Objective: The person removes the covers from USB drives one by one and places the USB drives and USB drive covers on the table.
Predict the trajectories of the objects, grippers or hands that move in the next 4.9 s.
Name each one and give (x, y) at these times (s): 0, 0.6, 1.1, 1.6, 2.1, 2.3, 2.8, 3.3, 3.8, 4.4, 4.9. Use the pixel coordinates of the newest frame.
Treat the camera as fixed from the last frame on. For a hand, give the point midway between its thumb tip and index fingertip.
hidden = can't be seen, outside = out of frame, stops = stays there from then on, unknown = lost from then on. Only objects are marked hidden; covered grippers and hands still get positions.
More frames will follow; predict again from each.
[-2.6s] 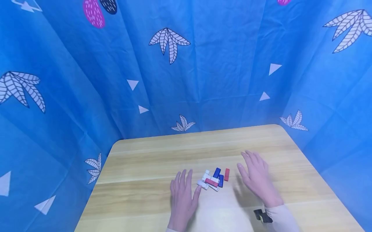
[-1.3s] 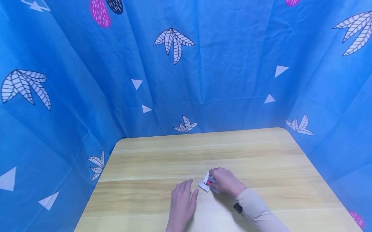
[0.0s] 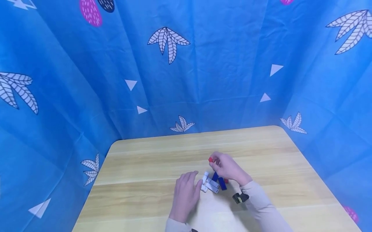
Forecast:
red USB drive: (212, 160) (209, 160) (212, 160) (214, 165) (215, 169) (214, 170) (216, 171) (246, 152) (246, 141) (244, 148) (245, 152)
red USB cover: hidden (209, 167) (207, 166) (208, 165) (210, 169) (210, 170) (211, 172) (176, 168) (184, 170) (184, 167) (183, 166)
left hand: (198, 177) (204, 169) (207, 167) (209, 166) (211, 172) (210, 173) (211, 175) (179, 169) (184, 171) (184, 167) (184, 168)
right hand: (207, 164) (205, 159) (208, 162) (209, 167) (212, 172) (213, 173) (214, 172) (243, 153) (244, 142) (242, 151) (243, 154)

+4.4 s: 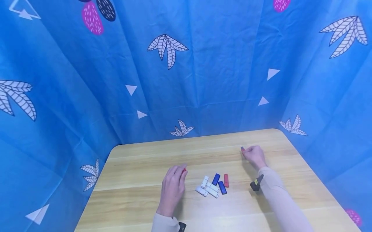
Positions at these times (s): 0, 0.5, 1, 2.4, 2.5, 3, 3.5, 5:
red USB cover: (184, 170) (183, 169) (182, 162) stops
red USB drive: (226, 180) (226, 180) (226, 180) (226, 180) (226, 180) (226, 180) (226, 180) (222, 162)
left hand: (184, 170) (184, 170) (182, 164) (179, 157) (177, 156) (170, 167) (165, 183) (186, 176)
right hand: (241, 153) (242, 157) (245, 150) (241, 157) (241, 157) (234, 161) (223, 170) (218, 163)

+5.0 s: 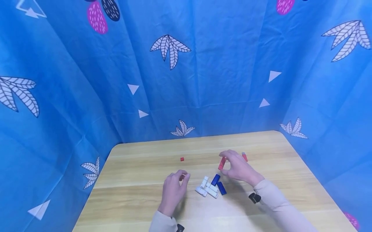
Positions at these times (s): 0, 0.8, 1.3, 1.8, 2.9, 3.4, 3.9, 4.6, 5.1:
red USB drive: (222, 162) (217, 166) (216, 171) (228, 160) (239, 153) (240, 156) stops
red USB cover: (220, 168) (214, 170) (210, 172) (196, 175) (185, 171) (185, 170) (187, 162) stops
left hand: (186, 175) (212, 172) (213, 175) (199, 179) (185, 172) (185, 171) (187, 162) (187, 160) (186, 158)
right hand: (218, 164) (211, 171) (214, 174) (226, 165) (237, 157) (239, 159) (240, 158) (231, 164) (228, 170)

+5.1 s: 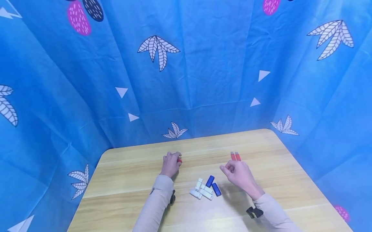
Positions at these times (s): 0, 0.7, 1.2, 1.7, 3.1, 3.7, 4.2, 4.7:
blue USB drive: (216, 189) (216, 189) (216, 189) (217, 185) (208, 169) (208, 173) (207, 171) (218, 162)
blue USB cover: hidden hidden hidden hidden (202, 172) (202, 176) (202, 174) (176, 183)
left hand: (179, 160) (171, 163) (162, 182) (169, 184) (204, 173) (201, 180) (201, 178) (179, 187)
right hand: (221, 171) (216, 181) (214, 191) (215, 186) (205, 170) (204, 176) (204, 175) unknown

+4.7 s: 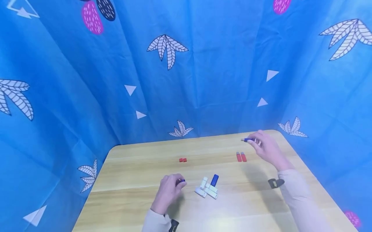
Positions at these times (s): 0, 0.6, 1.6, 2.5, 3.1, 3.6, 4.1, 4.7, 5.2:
blue USB drive: (224, 161) (234, 154) hidden (236, 158) stops
blue USB cover: (181, 180) (183, 175) (190, 156) (189, 160) stops
blue USB drive: (214, 180) (214, 180) (214, 180) (214, 180) (215, 181) (217, 177) (216, 164) (214, 171) (215, 173)
blue USB cover: hidden hidden hidden hidden hidden (213, 177) (211, 163) (208, 170) (209, 174)
left hand: (184, 185) (182, 173) (188, 158) (179, 160) (168, 187) (172, 188) (194, 172) (210, 173) (210, 178)

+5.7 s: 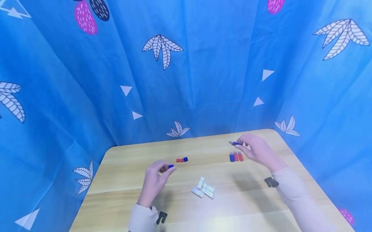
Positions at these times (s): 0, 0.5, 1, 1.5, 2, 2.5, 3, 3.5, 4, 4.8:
blue USB drive: (235, 144) (225, 147) (227, 158) stops
blue USB cover: (171, 166) (179, 168) (182, 165) (183, 158) (192, 154) (190, 157) stops
white USB drive: (201, 183) (201, 183) (201, 183) (201, 183) (201, 183) (201, 183) (201, 183) (201, 181) (199, 173) (203, 167)
left hand: (173, 171) (179, 168) (182, 163) (181, 159) (189, 155) (189, 158) (179, 159) (164, 185) (166, 187) (197, 166)
right hand: (234, 150) (225, 153) (226, 161) (228, 160) (222, 156) (218, 164) (207, 167) (200, 177) (201, 175) (203, 168)

